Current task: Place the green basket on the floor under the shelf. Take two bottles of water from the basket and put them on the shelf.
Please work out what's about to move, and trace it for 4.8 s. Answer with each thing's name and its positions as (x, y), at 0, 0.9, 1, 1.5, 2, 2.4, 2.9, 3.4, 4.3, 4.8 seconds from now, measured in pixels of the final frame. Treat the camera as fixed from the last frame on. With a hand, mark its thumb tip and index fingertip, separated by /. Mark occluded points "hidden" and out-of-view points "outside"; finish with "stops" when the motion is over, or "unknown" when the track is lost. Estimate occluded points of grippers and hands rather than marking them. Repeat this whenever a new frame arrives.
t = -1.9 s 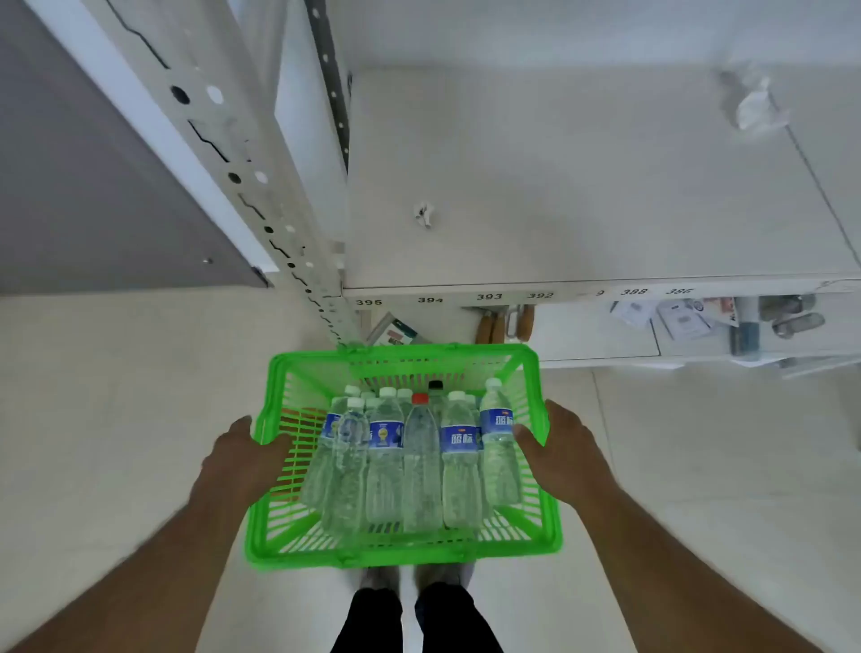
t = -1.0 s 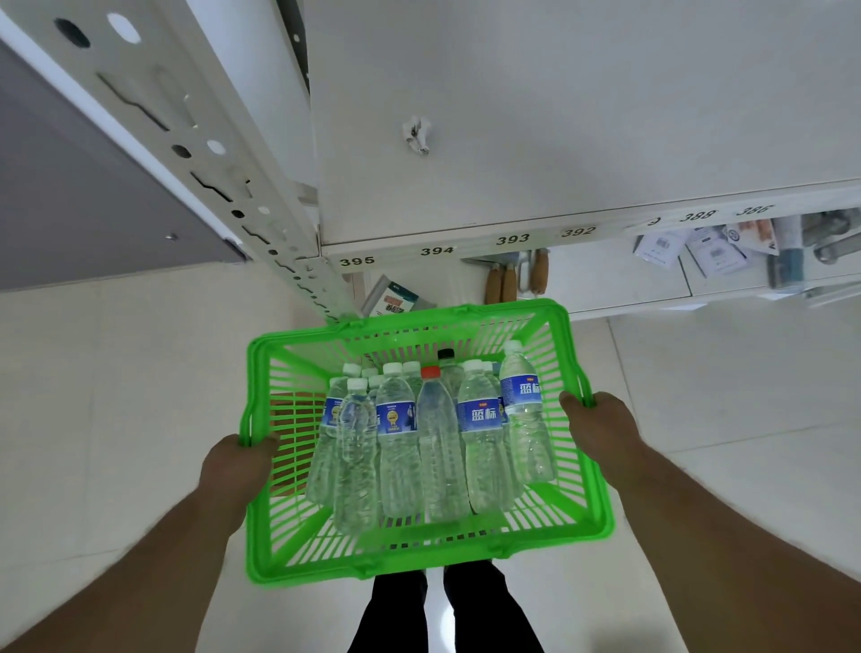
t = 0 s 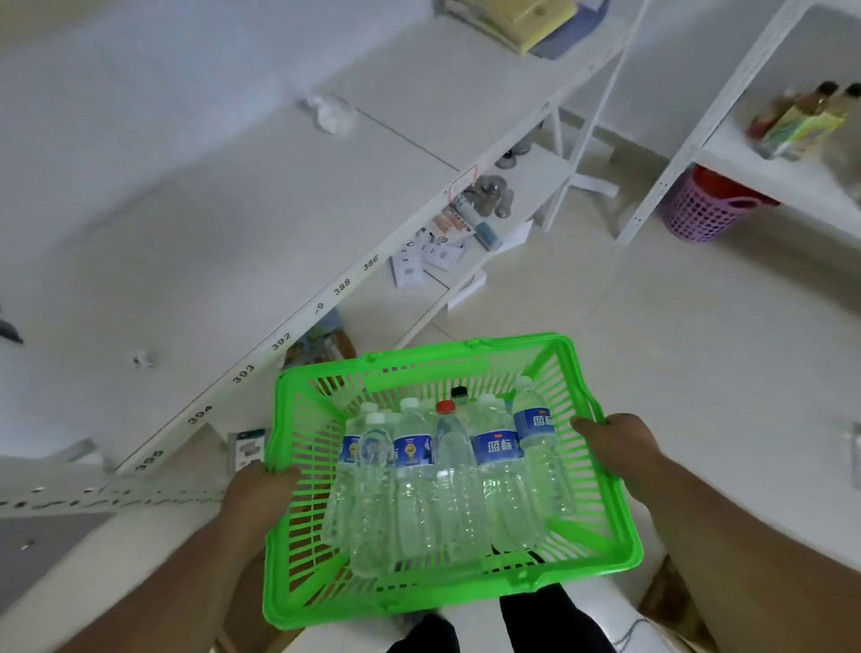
green plastic basket: (444, 478) (774, 306) (785, 291) (807, 220) (816, 203) (778, 222) (719, 251) (706, 258) (715, 245) (715, 245)
unlabeled water bottle with white cap: (374, 495) (374, 495) (374, 495) (374, 495) (374, 495) (374, 495) (374, 495) (374, 495) (651, 269) (649, 270)
water bottle with blue and yellow label: (416, 477) (416, 477) (416, 477) (416, 477) (416, 477) (416, 477) (416, 477) (416, 477) (677, 268) (667, 275)
left hand: (299, 471)/(292, 480) (620, 256)/(611, 262) (637, 241)/(625, 248) (685, 184)/(682, 184) (707, 173)/(700, 174) (690, 195)/(682, 197) (653, 229)/(646, 231) (645, 240)/(639, 241) (661, 271)/(639, 265) (657, 277)/(637, 267)
right hand: (571, 420)/(589, 446) outside outside outside outside (839, 272)/(839, 283) (769, 293)/(772, 296) (753, 298)/(756, 301) (681, 259)/(681, 265) (671, 263)/(681, 271)

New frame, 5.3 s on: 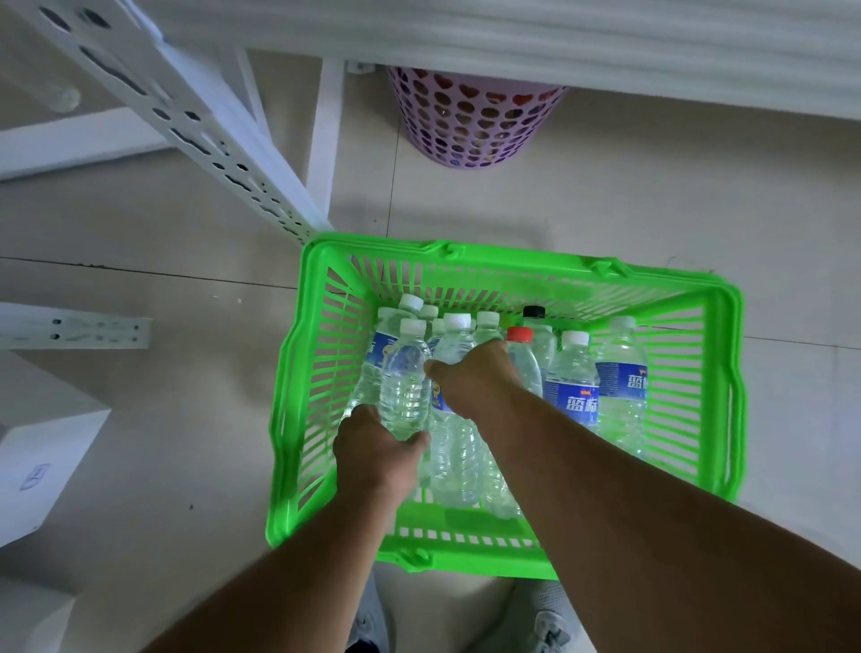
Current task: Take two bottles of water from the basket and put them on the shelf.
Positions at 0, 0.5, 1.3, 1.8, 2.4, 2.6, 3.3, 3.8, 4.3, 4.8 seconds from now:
water bottle with blue and yellow label: (455, 407) (492, 400) hidden hidden hidden hidden hidden hidden hidden hidden
left hand: (427, 428)/(384, 426) (427, 448)/(385, 449) unknown
right hand: (431, 362)/(479, 355) (468, 348)/(521, 335) unknown

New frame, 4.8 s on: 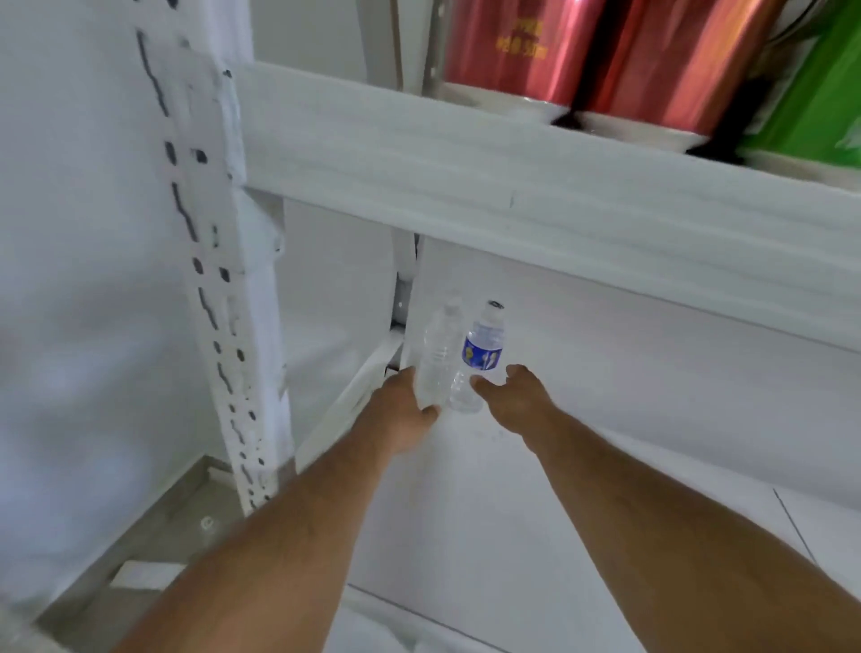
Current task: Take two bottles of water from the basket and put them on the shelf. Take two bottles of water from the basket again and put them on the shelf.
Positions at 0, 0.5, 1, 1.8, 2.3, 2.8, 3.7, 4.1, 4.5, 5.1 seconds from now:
left hand: (440, 404)/(425, 371) (412, 516)/(408, 441) outside outside outside outside outside outside outside outside
right hand: (470, 375)/(507, 368) (445, 529)/(494, 466) outside outside outside outside outside outside outside outside

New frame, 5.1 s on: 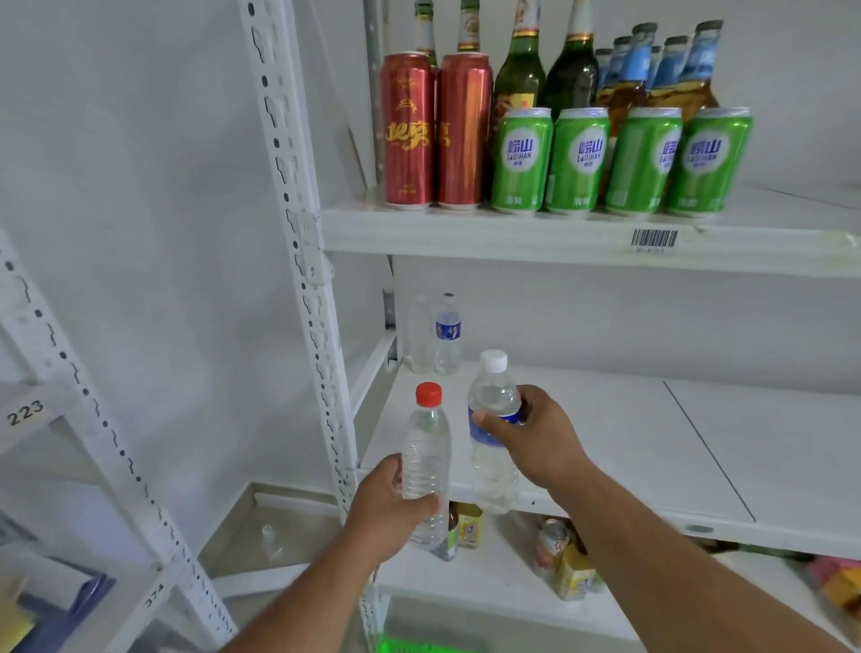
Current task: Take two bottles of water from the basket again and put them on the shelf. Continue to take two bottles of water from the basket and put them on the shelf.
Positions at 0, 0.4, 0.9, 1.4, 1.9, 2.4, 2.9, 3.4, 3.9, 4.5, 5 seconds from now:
water bottle with red cap: (426, 466) (409, 407) (420, 371) (420, 354) stops
water bottle with blue and white label: (494, 431) (466, 383) (465, 360) (452, 352) stops
left hand: (440, 505)/(427, 472) (422, 437)/(412, 417) (434, 397)/(425, 380) (433, 377)/(424, 362) (429, 365)/(421, 350) (426, 365)/(415, 347) (426, 381)/(419, 362) (420, 437)/(421, 397) (462, 556)/(454, 509) outside outside
right hand: (478, 412)/(493, 407) (458, 367)/(464, 366) (457, 348)/(462, 340) (443, 338)/(454, 331) (439, 337)/(448, 332) (437, 339)/(446, 330) (444, 359)/(461, 353) (438, 438)/(460, 405) (486, 555)/(505, 510) outside outside

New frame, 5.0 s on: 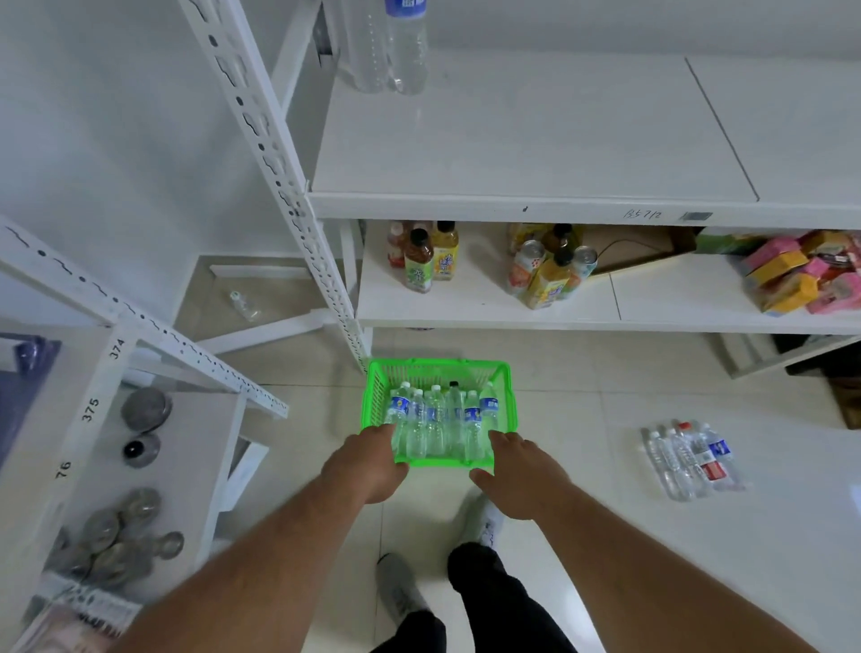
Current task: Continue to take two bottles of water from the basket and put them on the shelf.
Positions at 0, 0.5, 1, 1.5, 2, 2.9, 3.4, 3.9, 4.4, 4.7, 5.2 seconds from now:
water bottle with blue and yellow label: (397, 415) (397, 415) (397, 415) (397, 415) (398, 414) (391, 418) (391, 390) (354, 346) (383, 309) (445, 232) (446, 165)
unlabeled water bottle with white cap: (416, 423) (416, 423) (416, 423) (416, 423) (414, 419) (411, 421) (418, 372) (421, 312) (491, 242) (577, 161) (550, 82)
left hand: (407, 465)/(394, 432) (419, 434)/(397, 409) (403, 410)/(389, 398) (403, 420)/(389, 412) (405, 426)/(390, 423) (402, 427)/(387, 428) (406, 410)/(392, 403) (378, 389)/(358, 345) (412, 370)/(385, 320) (484, 286)/(438, 241) (471, 215)/(439, 182)
right hand: (473, 467)/(493, 434) (480, 429)/(496, 410) (449, 409)/(467, 400) (420, 410)/(433, 411) (416, 409)/(417, 412) (402, 409)/(417, 406) (410, 361)/(419, 360) (408, 281)/(423, 278) (472, 173)/(485, 177) (561, 95)/(557, 94) (539, 25)/(532, 28)

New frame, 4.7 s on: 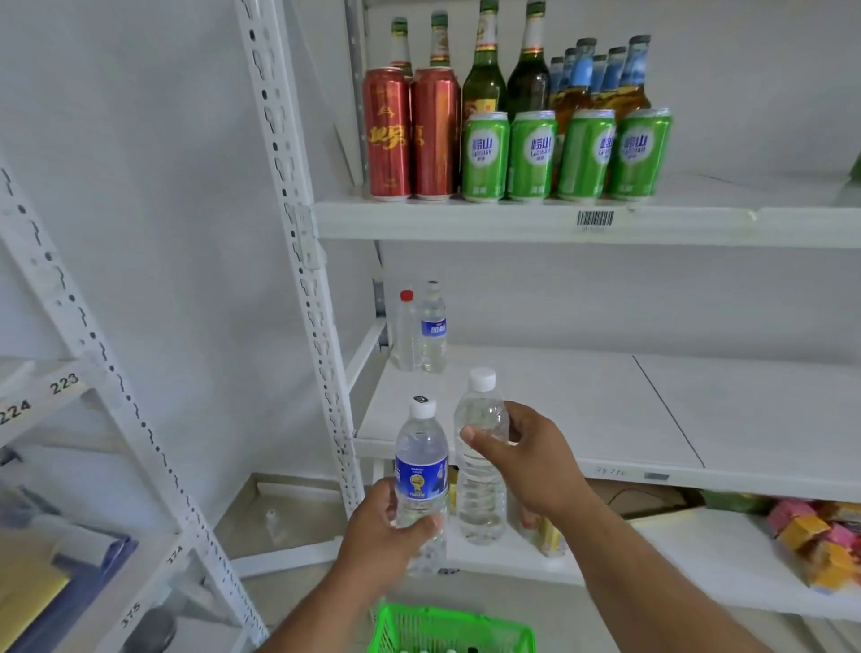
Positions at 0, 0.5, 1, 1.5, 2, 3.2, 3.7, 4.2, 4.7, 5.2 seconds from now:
water bottle with blue and yellow label: (421, 486) (436, 435) (401, 373) (400, 348) (404, 337) stops
unlabeled water bottle with white cap: (482, 456) (484, 406) (445, 358) (432, 340) (430, 338) (434, 345) stops
left hand: (442, 523)/(421, 490) (448, 472)/(431, 448) (416, 401)/(401, 386) (415, 369)/(401, 355) (414, 359)/(404, 344) (406, 395)/(401, 362) (420, 475)/(418, 440) (412, 610)/(404, 555) outside/(383, 647) outside
right hand: (468, 428)/(475, 422) (474, 384)/(477, 379) (435, 340)/(446, 336) (425, 329)/(434, 324) (423, 329)/(432, 322) (424, 391)/(442, 366) (451, 465)/(466, 431) (471, 606)/(495, 566) outside outside

